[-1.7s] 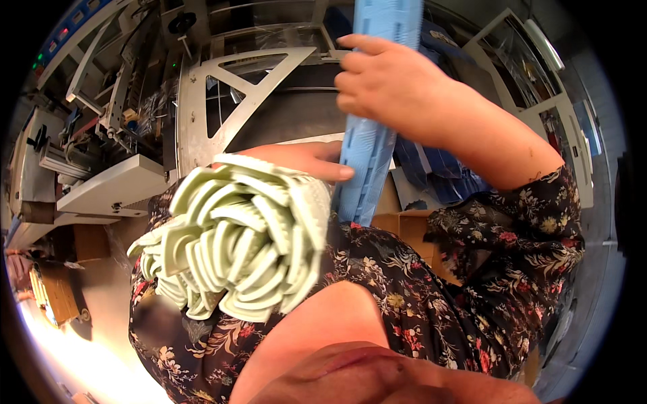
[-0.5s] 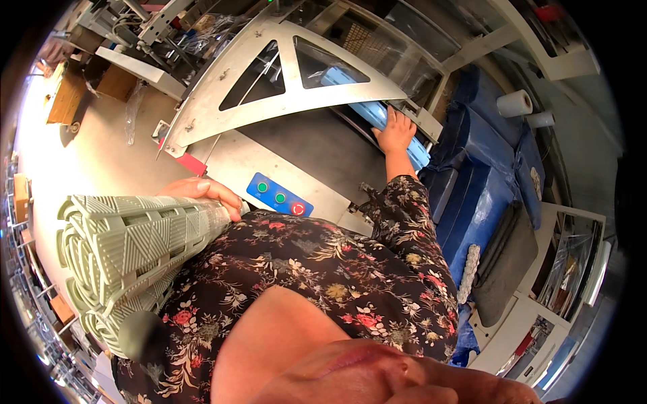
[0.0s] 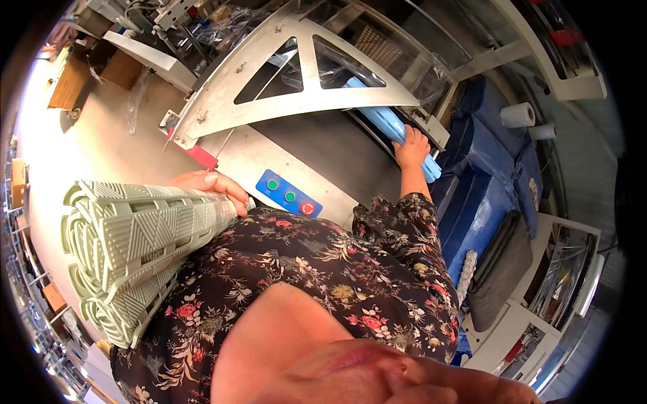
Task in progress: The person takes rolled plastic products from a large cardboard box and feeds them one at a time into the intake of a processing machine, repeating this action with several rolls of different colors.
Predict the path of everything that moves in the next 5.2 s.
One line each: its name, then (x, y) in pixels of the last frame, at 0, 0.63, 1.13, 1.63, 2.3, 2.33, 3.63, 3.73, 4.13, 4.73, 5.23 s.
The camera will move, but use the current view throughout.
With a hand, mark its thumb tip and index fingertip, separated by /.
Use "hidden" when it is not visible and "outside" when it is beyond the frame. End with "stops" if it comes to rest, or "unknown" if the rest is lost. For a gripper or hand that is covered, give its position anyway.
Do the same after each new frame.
blue rolled plastic mat: (392, 125) (238, 24) (238, 24) (238, 24) (238, 24) (238, 24) (238, 24) (238, 24) hidden hidden hidden
pale green rolled plastic mat: (142, 220) (148, 223) (147, 234) (144, 237) (143, 243) (144, 244) (187, 136) (218, 127) (259, 156) (386, 199) (414, 185)
pale green rolled plastic mat: (131, 301) (131, 296) (143, 302) (142, 304) (142, 305) (143, 306) (152, 274) (156, 272) (157, 256) (158, 236) (139, 261)
clear plastic wrapping film: (359, 71) (366, 87) (354, 102) (359, 106) (343, 87) (343, 88) (337, 101) stops
left hand: (215, 174)/(241, 202) (223, 179)/(248, 208) (219, 194)/(245, 215) (210, 198)/(236, 219) (204, 204)/(230, 222) (203, 204)/(229, 223) (166, 159)/(199, 147) (210, 185)/(227, 147) (250, 224)/(268, 166) (268, 231)/(289, 194) (244, 239)/(261, 210)
right hand: (395, 143)/(407, 126) (365, 102)/(354, 105) (363, 126)/(360, 129) (373, 134)/(366, 133) (363, 118)/(352, 112) (363, 116)/(351, 108) (231, 206)/(216, 168) (246, 180)/(228, 150) (310, 186)/(351, 186) (412, 212)/(418, 188) (413, 209)/(426, 186)

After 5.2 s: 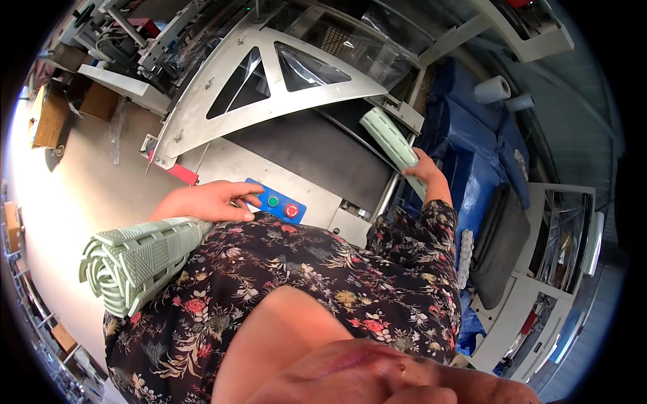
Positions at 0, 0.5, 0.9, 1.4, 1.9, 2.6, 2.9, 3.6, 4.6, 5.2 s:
pale green rolled plastic mat: (399, 149) (360, 137) (317, 67) stops
pale green rolled plastic mat: (144, 263) (140, 271) (141, 276) (150, 283) (151, 280) (155, 282) (153, 285) (156, 282) (477, 256) (399, 324)
clear plastic wrapping film: (313, 71) (313, 71) (338, 85) (353, 111) (358, 116) (351, 107) (345, 99) (404, 122) stops
left hand: (250, 218)/(262, 190) (246, 223)/(258, 196) (248, 220)/(259, 192) (243, 220)/(252, 191) (245, 223)/(257, 197) (241, 221)/(251, 194) (240, 221)/(250, 195) (241, 223)/(251, 200) unknown
right hand: (405, 173)/(412, 150) (366, 145)/(374, 122) (340, 107)/(336, 110) (386, 139)/(383, 140) (384, 145)/(382, 145) (363, 137)/(366, 134) (356, 127)/(359, 123) (290, 171)/(280, 154) (437, 280)/(451, 244) (393, 335)/(404, 317)

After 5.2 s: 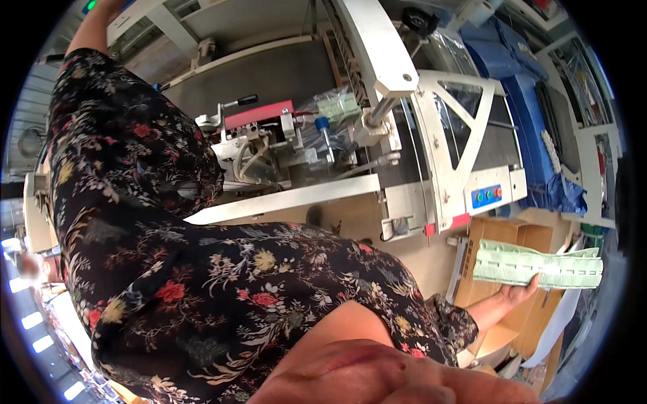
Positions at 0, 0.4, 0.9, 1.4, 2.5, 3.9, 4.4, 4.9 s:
pale green rolled plastic mat: (538, 267) (538, 256) (524, 258) (494, 294) (517, 266) (492, 290) (511, 281) (511, 281)
left hand: (126, 0)/(122, 1) (124, 11)/(120, 20) (286, 97)/(277, 84) (309, 122)/(303, 116) (308, 147)/(310, 138) (302, 154)/(297, 139) (266, 164)/(259, 148) (327, 124)/(318, 125)
right hand: (538, 277)/(538, 258) (536, 269)/(537, 250) (525, 272)/(526, 252) (505, 299)/(507, 283) (521, 279)/(521, 259) (510, 295)/(507, 288) (515, 227)/(519, 224) (447, 102)/(456, 92)

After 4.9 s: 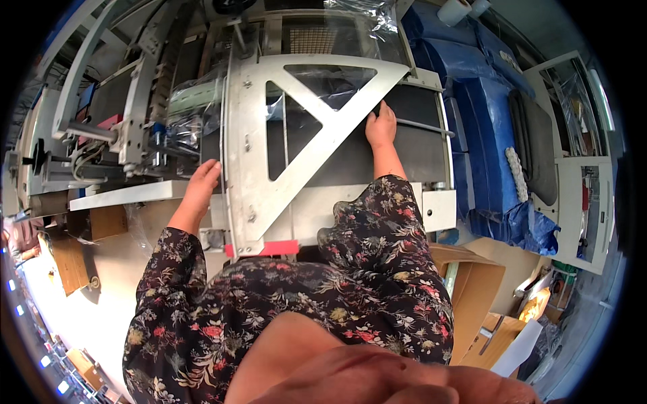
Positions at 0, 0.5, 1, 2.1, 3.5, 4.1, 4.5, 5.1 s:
pale green rolled plastic mat: (202, 96) (202, 96) (202, 96) (202, 96) (212, 93) (229, 84) (275, 88) (398, 129)
clear plastic wrapping film: (323, 86) (334, 87) (343, 96) (352, 99) (334, 97) (362, 91) (359, 92) (346, 97)
left hand: (218, 165)/(215, 161) (220, 161)/(209, 151) (219, 153)/(205, 136) (224, 158)/(214, 136) (217, 118)/(220, 96) (229, 92)/(229, 76) (217, 102)/(217, 73) (202, 118)/(188, 95)
right hand: (370, 115)/(383, 103) (336, 108)/(338, 84) (383, 98)/(394, 96) (410, 121)/(399, 107) (347, 123)/(356, 103) (329, 102)/(347, 80) (340, 107)/(339, 86) (457, 162)/(465, 143)

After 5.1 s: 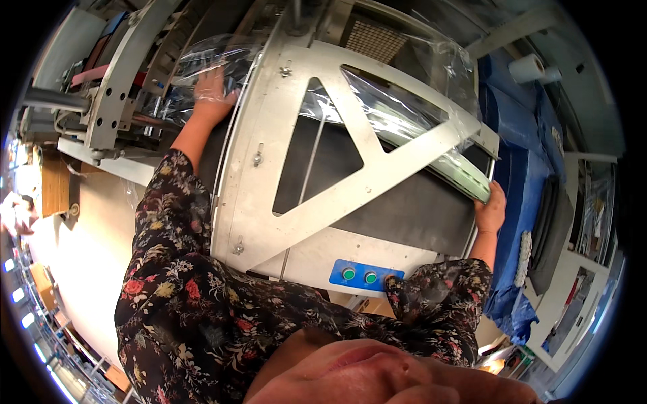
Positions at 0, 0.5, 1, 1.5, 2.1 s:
pale green rolled plastic mat: (430, 149) (454, 161) (476, 261) (409, 281) hidden
clear plastic wrapping film: (389, 111) (396, 123) stops
left hand: (232, 92)/(222, 67) (181, 147)/(180, 121) (154, 141)/(148, 121) (197, 172)/(191, 153) (150, 170)/(145, 149)
right hand: (478, 198)/(491, 183) (466, 188)/(475, 165) (448, 276)/(460, 280) (417, 275)/(420, 274) (260, 201)/(256, 178)

